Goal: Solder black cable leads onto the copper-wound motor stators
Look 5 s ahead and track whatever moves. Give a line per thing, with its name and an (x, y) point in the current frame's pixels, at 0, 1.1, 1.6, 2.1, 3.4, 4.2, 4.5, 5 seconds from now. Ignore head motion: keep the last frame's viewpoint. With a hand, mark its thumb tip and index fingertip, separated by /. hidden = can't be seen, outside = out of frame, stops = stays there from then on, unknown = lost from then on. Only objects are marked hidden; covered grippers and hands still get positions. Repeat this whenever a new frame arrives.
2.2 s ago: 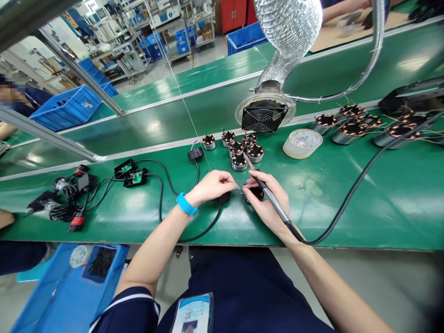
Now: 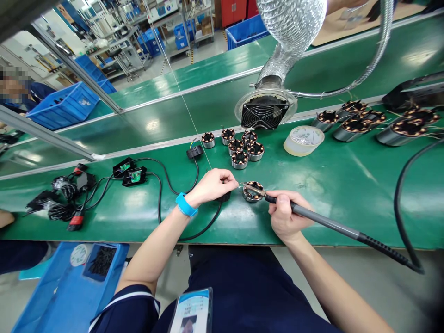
soldering iron: (309, 215) hidden hidden (308, 217) (258, 199) (257, 200) (258, 203) (256, 215)
thin solder wire: (206, 154) (206, 156) (206, 156) (205, 155) (197, 152) (197, 159) (199, 156) (204, 158)

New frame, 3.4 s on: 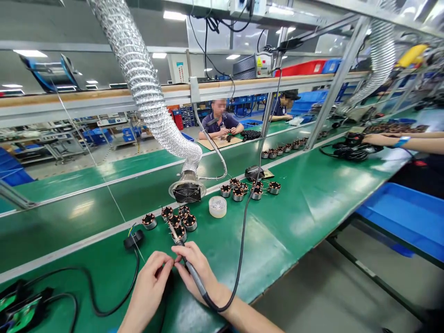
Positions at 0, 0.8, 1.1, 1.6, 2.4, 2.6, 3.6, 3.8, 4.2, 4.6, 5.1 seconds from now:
soldering iron: (194, 274) (194, 275) (195, 279) (195, 294) (203, 286) (203, 281) (224, 303) (226, 301) (224, 299) (226, 289) (228, 280)
black cable with round cap: (165, 277) (165, 281) (168, 283) (167, 284) stops
thin solder wire: (135, 242) (134, 250) (138, 246) (142, 247) (137, 249) stops
left hand: (174, 259)/(175, 268) (175, 267)/(173, 276) (179, 272)/(178, 278) (177, 270)/(177, 278) (176, 274)/(177, 276) stops
right hand: (180, 265)/(172, 249) (185, 263)/(173, 249) (184, 269)/(173, 255) (185, 275)/(171, 265) (188, 272)/(181, 260) (188, 270)/(184, 257) (203, 287)/(195, 286) stops

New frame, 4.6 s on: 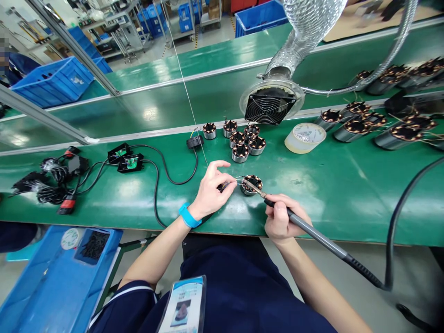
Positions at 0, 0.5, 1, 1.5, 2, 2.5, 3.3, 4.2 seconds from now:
soldering iron: (295, 219) (297, 212) (276, 195) (279, 195) (290, 194) (295, 196) stops
copper-wound stator: (251, 185) (251, 185) (251, 183) (260, 183) (270, 181) (272, 181) (268, 183) (264, 183)
black cable with round cap: (221, 189) (222, 188) (221, 186) (223, 192) (234, 189) (229, 188) (227, 188) (225, 190)
thin solder wire: (204, 152) (203, 149) (202, 148) (202, 122) stops
left hand: (236, 183)/(235, 185) (235, 182)/(235, 185) (234, 182)/(235, 185) (229, 171)/(233, 161) (281, 178)/(252, 180) (260, 182)/(240, 176) (262, 191)/(247, 184) (261, 188)/(248, 192)

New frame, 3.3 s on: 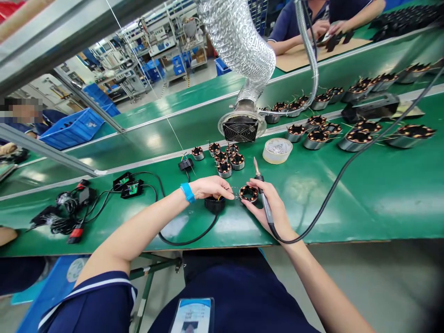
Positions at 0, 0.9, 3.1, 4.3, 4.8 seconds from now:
soldering iron: (266, 205) (266, 204) outside hidden hidden
copper-wound stator: (249, 194) (246, 194) (235, 196) (235, 196) (231, 197)
right hand: (246, 198)/(250, 179) (244, 200)/(250, 180) outside unknown

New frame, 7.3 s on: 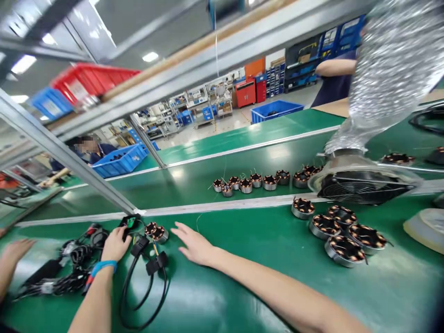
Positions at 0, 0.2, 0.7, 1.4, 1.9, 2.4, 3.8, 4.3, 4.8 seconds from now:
pair of copper-wound stators: (223, 188) (223, 188) (220, 187) (210, 189) (192, 188) (235, 246) hidden hidden hidden
copper-wound stator bunch: (246, 186) (246, 186) (239, 187) (226, 188) (214, 185) (297, 237) hidden hidden hidden
pair of copper-wound stators: hidden hidden hidden hidden hidden hidden (232, 190) (221, 187) (220, 191)
left hand: (126, 234)/(127, 227) (129, 221)/(132, 213) (224, 197)/(218, 183) (207, 200)/(213, 186) (194, 200)/(193, 188) (227, 261)/(225, 230) (225, 192)/(222, 193) (222, 186)/(214, 184) (219, 190)/(213, 192)
right hand: (178, 248)/(171, 226) (226, 208)/(219, 205) (233, 187)/(238, 182) (227, 194)/(226, 187) (214, 192)/(216, 186) (284, 245)/(274, 231) outside (259, 181)/(261, 172) (263, 184)/(264, 175)

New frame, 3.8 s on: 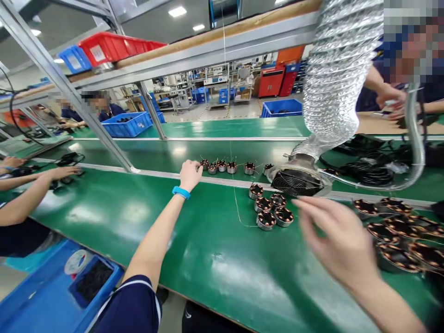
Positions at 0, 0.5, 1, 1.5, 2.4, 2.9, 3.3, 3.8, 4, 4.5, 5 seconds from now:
pair of copper-wound stators: (207, 166) (205, 166) (203, 169) (207, 167) (192, 167) (177, 172) (218, 266) (400, 303) (414, 294) (382, 267) (382, 267)
copper-wound stator: (232, 167) (233, 167) (235, 166) (228, 166) (217, 166) (215, 163) (292, 253) outside outside outside hidden
copper-wound stator: (222, 166) (222, 166) (222, 166) (222, 166) (222, 166) (222, 166) (222, 166) (222, 166) (222, 166) (187, 163) (179, 161)
copper-wound stator: hidden hidden hidden hidden hidden hidden hidden (261, 170) (261, 170) (261, 170) (243, 167)
left hand: (201, 166)/(201, 167) (205, 164)/(200, 162) (202, 167)/(197, 168) (205, 168)/(206, 160) (192, 168)/(192, 163) (179, 173)/(178, 169) (225, 274)/(236, 264) (420, 318)/(414, 304) (411, 271)/(403, 261) (192, 165)/(189, 159) (180, 162)/(180, 155)
right hand: (301, 221)/(294, 199) (233, 166)/(237, 159) (237, 169)/(241, 162) (231, 172)/(232, 166) (218, 172)/(220, 167) (211, 168)/(213, 165) (308, 269)/(301, 265) outside unknown

